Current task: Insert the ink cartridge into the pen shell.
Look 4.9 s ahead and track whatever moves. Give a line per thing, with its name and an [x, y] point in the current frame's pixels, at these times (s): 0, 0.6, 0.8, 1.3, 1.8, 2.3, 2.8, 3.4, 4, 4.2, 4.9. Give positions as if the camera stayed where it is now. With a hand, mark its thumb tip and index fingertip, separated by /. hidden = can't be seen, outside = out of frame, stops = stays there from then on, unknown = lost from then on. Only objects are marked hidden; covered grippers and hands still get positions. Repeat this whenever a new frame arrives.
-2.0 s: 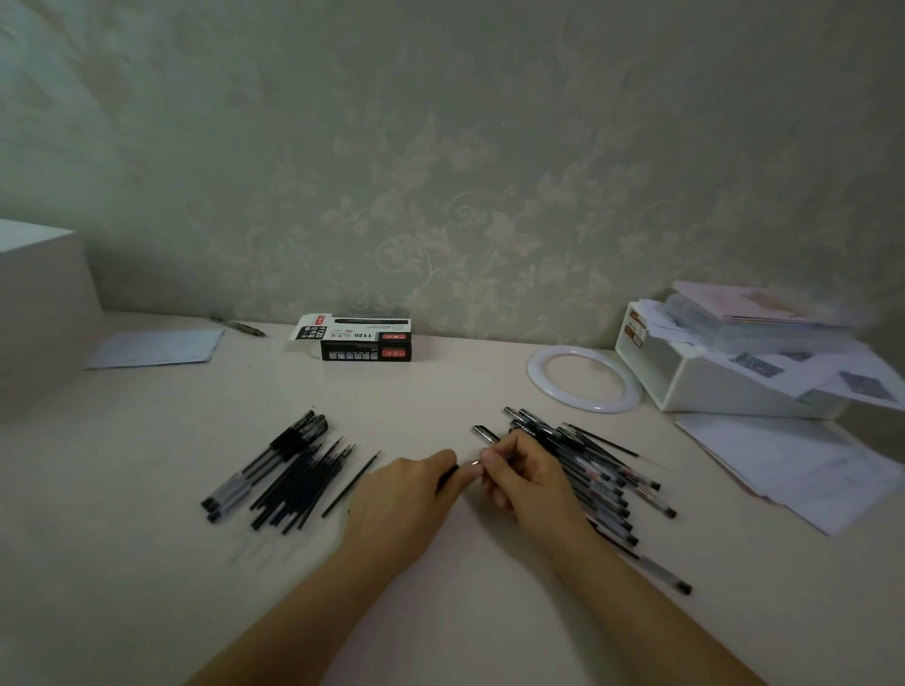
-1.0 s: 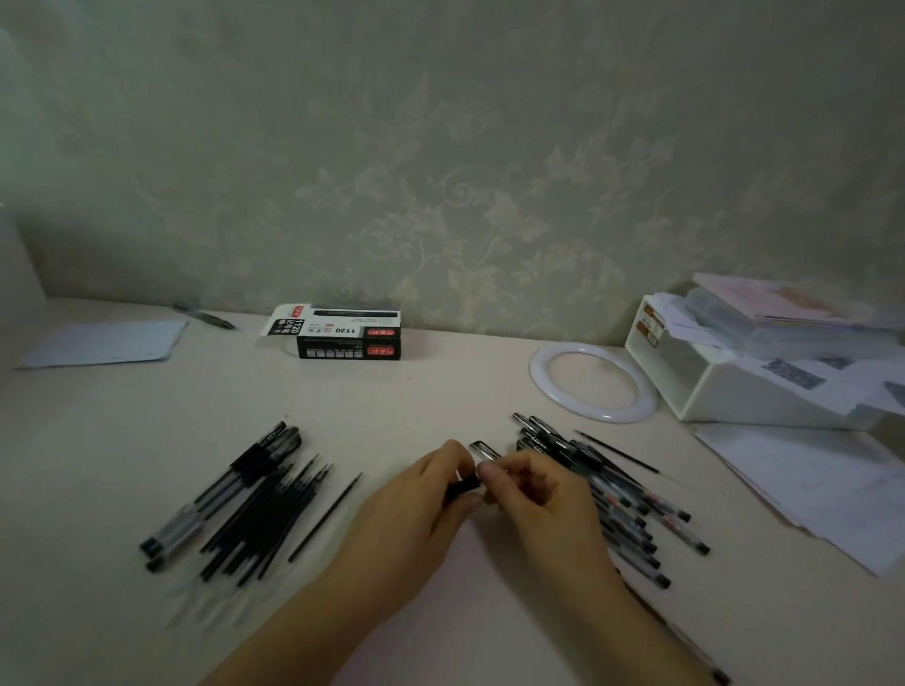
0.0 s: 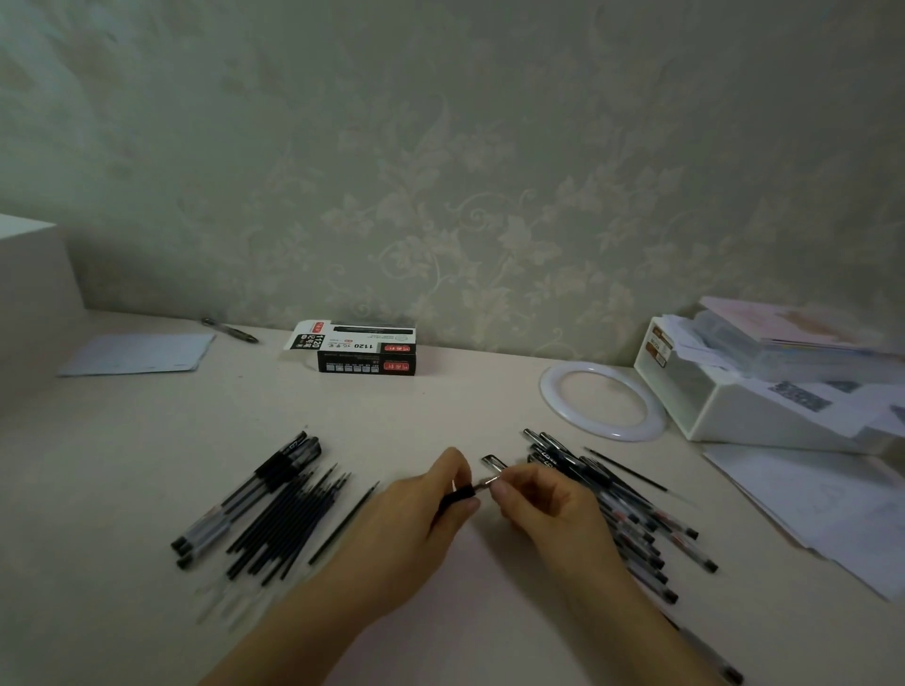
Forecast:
clear gel pen with black grip: [450, 499] [452, 505] [454, 503] [447, 499] [447, 498] [459, 500] [461, 493] [461, 489] [448, 488] [420, 480] [395, 447]
small metal pen tip cone: [485, 484] [486, 495] [490, 487] [513, 472] [484, 524] stops
thin ink cartridge: hidden hidden hidden [480, 487] [479, 483] [498, 482] [525, 463] [615, 418] [620, 466] [608, 462] [627, 478]
black ink cartridge: [344, 523] [344, 523] [344, 523] [344, 523] [344, 523] [344, 523] [344, 523] [344, 523] [344, 523] [358, 509] [408, 457]
left hand: [481, 501]/[463, 498] [484, 496]/[489, 502] [489, 502]/[482, 492] [474, 488]/[480, 494] [469, 486]/[484, 483] [485, 495]/[509, 473] [476, 494]/[511, 467] [475, 490]/[499, 464] [462, 486]/[477, 467] [434, 482]/[433, 458] [405, 454]/[393, 452]
right hand: [486, 487]/[488, 484] [485, 488]/[486, 492] [486, 494]/[480, 476] [517, 466]/[515, 466] [479, 523]/[482, 519] [497, 481]/[487, 475] [520, 474]/[507, 468] [607, 428]/[596, 421] [628, 472]/[618, 471] [618, 468]/[615, 471] [509, 478]/[502, 469]

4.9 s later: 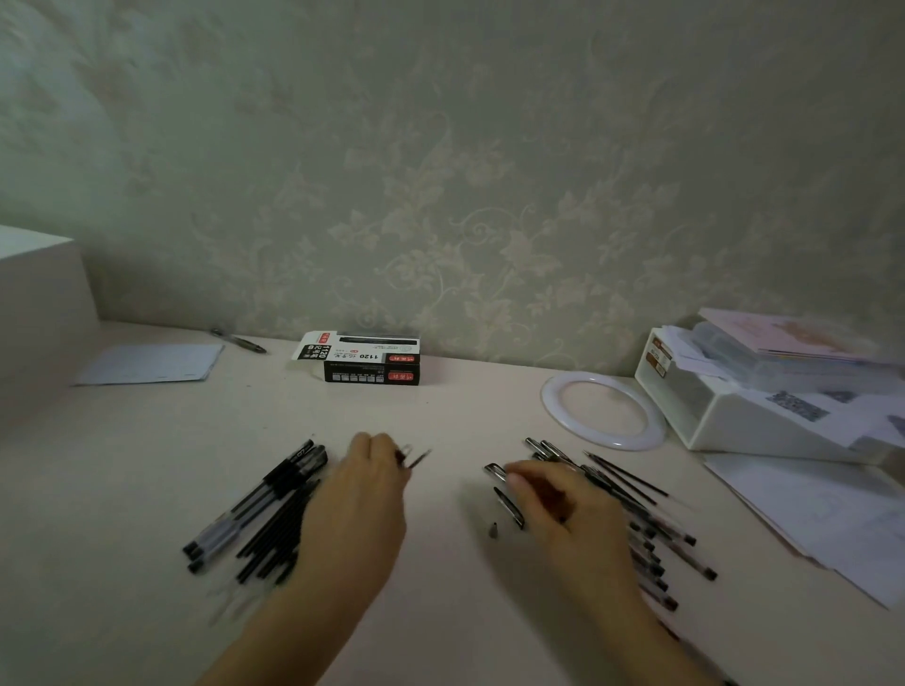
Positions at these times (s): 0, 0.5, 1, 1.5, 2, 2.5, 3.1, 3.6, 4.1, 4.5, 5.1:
clear gel pen with black grip: [400, 454] [452, 502] [452, 505] [455, 507] [446, 505] [449, 515] [461, 514] [460, 513] [456, 511] [452, 508] [440, 506]
small metal pen tip cone: [493, 530] [493, 530] [493, 530] [493, 530] [486, 532] [490, 499] [492, 510] [493, 510] [485, 507] [489, 505] [473, 502]
black ink cartridge: [413, 464] [498, 496] [546, 472] [537, 474] [476, 488] [476, 505] hidden hidden hidden hidden hidden
left hand: [410, 461]/[398, 459] [480, 496]/[475, 496] [482, 496]/[483, 498] [484, 499]/[488, 501] [473, 498]/[483, 487] [481, 506]/[492, 502] [486, 515]/[490, 512] [487, 516]/[490, 511] [485, 513]/[486, 510] [485, 510]/[486, 510] [456, 504]/[464, 501]
right hand: [511, 485]/[504, 476] [526, 472]/[514, 477] [579, 455]/[560, 461] [563, 456]/[548, 460] [475, 541]/[486, 534] [498, 498]/[492, 493] [492, 493]/[499, 529] [497, 489]/[500, 530] [485, 504]/[487, 519] [490, 493]/[501, 540] [513, 504]/[504, 504]

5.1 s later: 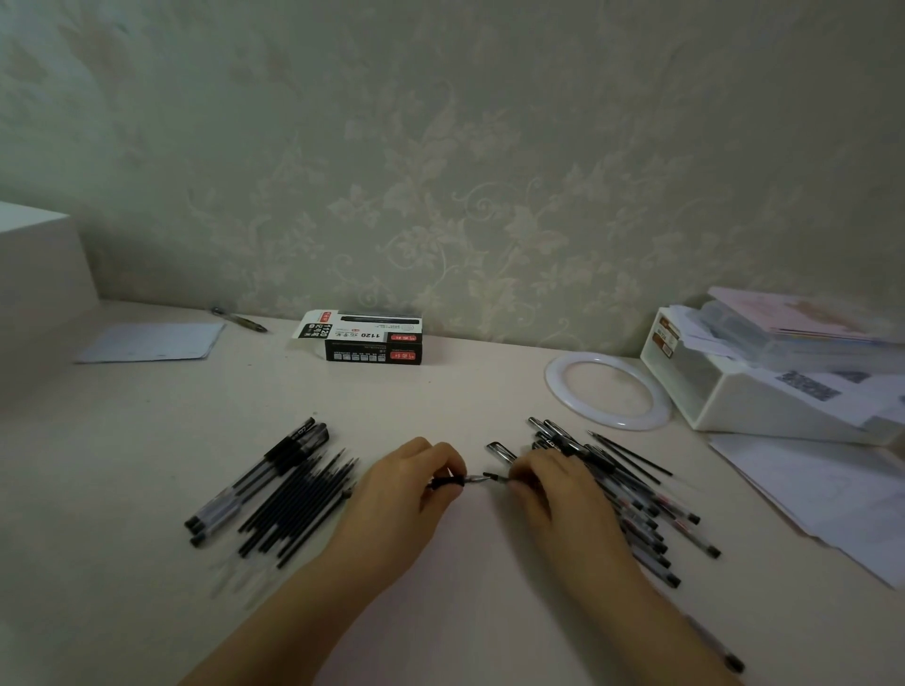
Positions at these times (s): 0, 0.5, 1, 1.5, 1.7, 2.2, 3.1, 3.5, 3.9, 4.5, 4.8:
clear gel pen with black grip: [441, 482] [446, 487] [452, 486] [329, 399] [253, 429] [270, 441] [233, 476] stops
pen cap with clip: [498, 478] [499, 486] [496, 492] [354, 385] [281, 411] [288, 429] stops
clear gel pen with black grip: [520, 464] [520, 464] [520, 464] [520, 464] [530, 477] [534, 478] [434, 425] [465, 479] [452, 474] [443, 479] [457, 490]
pen cap with clip: [501, 451] [501, 451] [501, 451] [501, 451] [501, 453] [500, 454] [446, 405] [488, 469] [488, 458] [495, 485] [495, 485]
small metal pen tip cone: hidden hidden hidden hidden hidden hidden hidden hidden [471, 466] [472, 472] [488, 485]
left hand: [458, 481]/[466, 478] [476, 488]/[477, 480] [480, 484]/[482, 482] [335, 397]/[334, 394] [258, 420]/[256, 420] [270, 432]/[261, 433] [458, 426]/[472, 434] [485, 476]/[479, 489] [494, 478]/[483, 451] [458, 474]/[459, 469] [479, 490]/[478, 482]
right hand: [515, 482]/[507, 482] [494, 488]/[486, 486] [497, 488]/[489, 485] [521, 469]/[518, 446] [531, 471]/[525, 462] [533, 481]/[534, 473] [492, 468]/[490, 458] [487, 472]/[483, 478] [505, 458]/[505, 462] [486, 490]/[492, 485] [486, 478]/[485, 494]

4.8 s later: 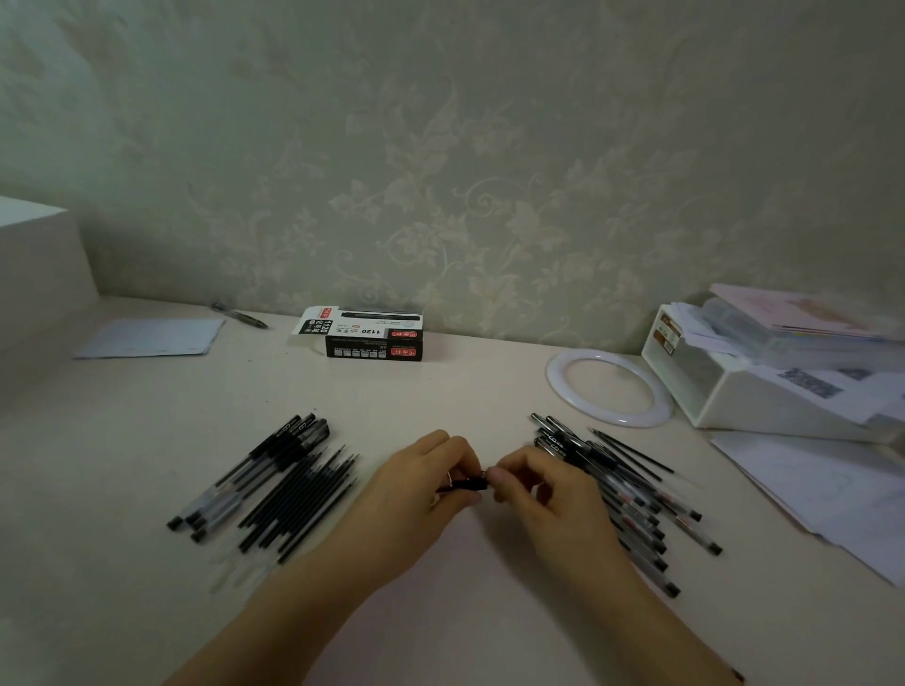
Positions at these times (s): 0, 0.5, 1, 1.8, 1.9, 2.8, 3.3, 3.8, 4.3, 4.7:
clear gel pen with black grip: [458, 485] [461, 474] [461, 474] [460, 462] [459, 462] [470, 472] [470, 474] [472, 477] [465, 475] [445, 469]
small metal pen tip cone: [489, 481] [491, 473] [493, 473] [529, 449] [513, 463] [506, 484] [501, 497] stops
thin ink cartridge: hidden hidden hidden [481, 455] [479, 453] [501, 454] [526, 444] [534, 444] [626, 448] [618, 448]
left hand: [480, 486]/[478, 478] [481, 474]/[487, 473] [481, 474]/[487, 474] [460, 462]/[488, 447] [457, 462]/[486, 447] [486, 476]/[508, 449] [483, 478]/[509, 452] [487, 484]/[511, 456] [477, 479]/[496, 451] [460, 467]/[466, 442]
right hand: [487, 474]/[486, 490] [491, 464]/[495, 452] [494, 462]/[497, 469] [527, 449]/[524, 446] [515, 472]/[507, 465] [492, 463]/[479, 455] [560, 432]/[544, 425] [543, 442]/[522, 435] [630, 449]/[620, 439] [619, 452]/[615, 460]

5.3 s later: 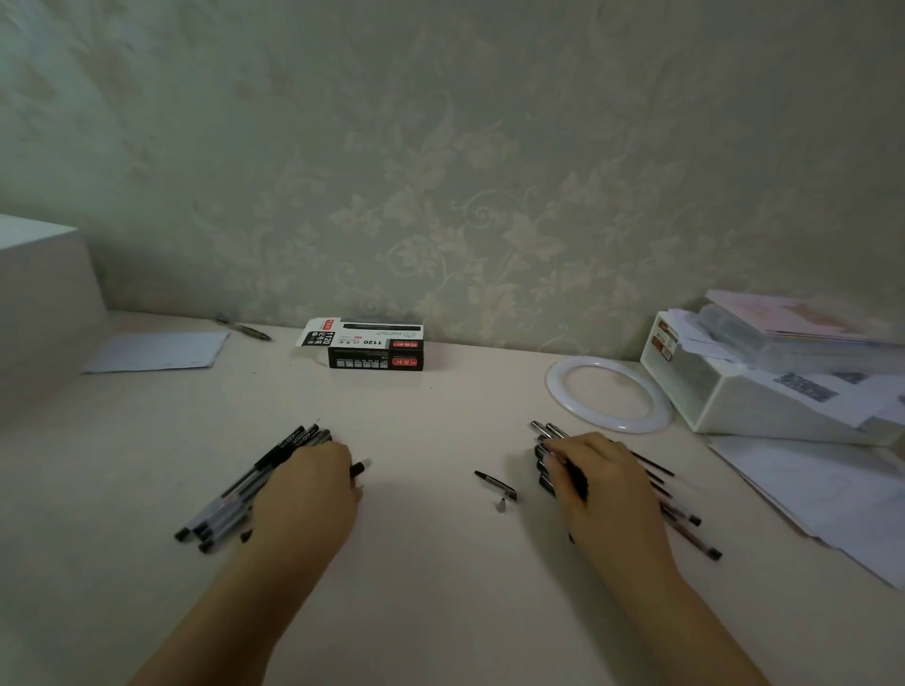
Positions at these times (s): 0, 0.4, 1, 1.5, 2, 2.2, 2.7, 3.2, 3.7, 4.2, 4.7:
clear gel pen with black grip: [353, 470] [428, 455] [459, 483] [465, 490] [458, 484] [451, 495] [452, 497] [462, 492] [465, 492] [463, 489] [451, 476]
small metal pen tip cone: [502, 504] [502, 504] [502, 504] [502, 504] [496, 506] [516, 464] [507, 472] [497, 484] [500, 487] [492, 486] [487, 470]
black ink cartridge: [385, 543] [428, 551] [552, 449] [520, 454] [483, 468] [482, 480] [484, 480] hidden hidden hidden hidden
left hand: [359, 470]/[343, 477] [458, 454]/[452, 465] [485, 474]/[497, 474] [492, 479]/[498, 469] [478, 476]/[493, 463] [475, 486]/[493, 477] [481, 487]/[500, 475] [487, 493]/[499, 489] [490, 496]/[498, 489] [490, 494]/[496, 488] [475, 478]/[480, 472]
right hand: [553, 464]/[547, 453] [435, 523]/[432, 526] [559, 443]/[539, 445] [500, 466]/[494, 476] [489, 513]/[493, 506] [516, 471]/[514, 473] [512, 467]/[509, 465] [495, 475]/[498, 501] [501, 470]/[504, 506] [494, 473]/[495, 493] [501, 467]/[497, 475]

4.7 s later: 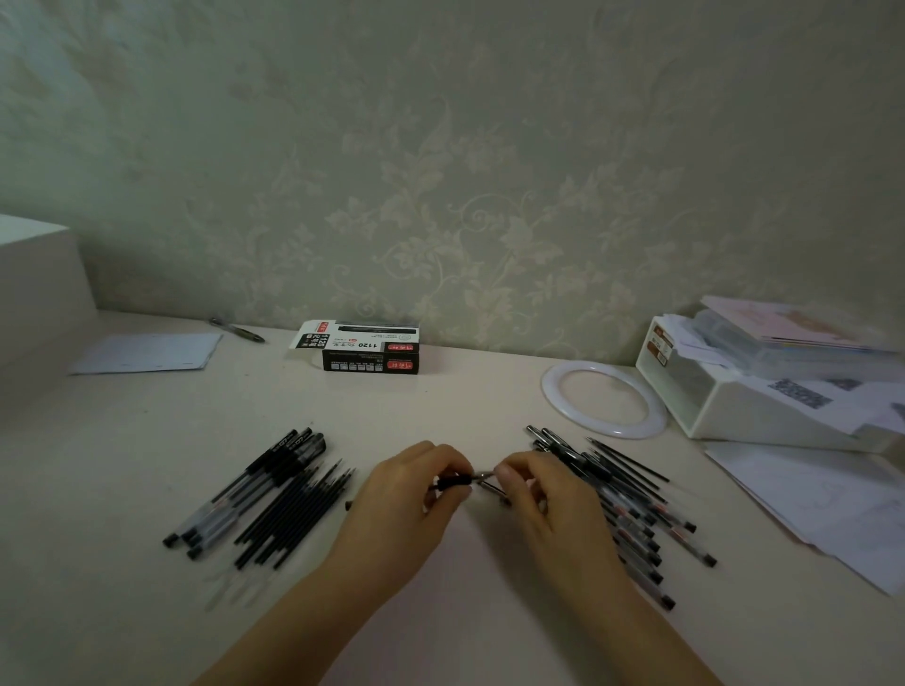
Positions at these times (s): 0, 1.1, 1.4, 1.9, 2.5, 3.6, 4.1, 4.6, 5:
clear gel pen with black grip: [445, 482] [448, 491] [448, 495] [455, 499] [291, 411] [228, 480] stops
pen cap with clip: [493, 489] [499, 488] [500, 496] [499, 502] [323, 395] [277, 433] stops
capped clear gel pen with black grip: hidden hidden hidden hidden hidden [559, 501] [554, 463] [466, 488] [453, 499]
left hand: [469, 484]/[475, 478] [463, 494]/[460, 483] [466, 497]/[462, 495] [472, 500]/[470, 502] [298, 409]/[298, 409] [465, 490]/[470, 481] [489, 494]/[488, 480] [472, 486]/[472, 491] [477, 498]/[478, 499]
right hand: [496, 472]/[492, 481] [494, 491]/[480, 481] [493, 496]/[481, 488] [496, 501]/[481, 493] [501, 483]/[495, 456] [544, 486]/[556, 499] [589, 426]/[588, 421] [493, 474]/[489, 481] [482, 494]/[478, 496]

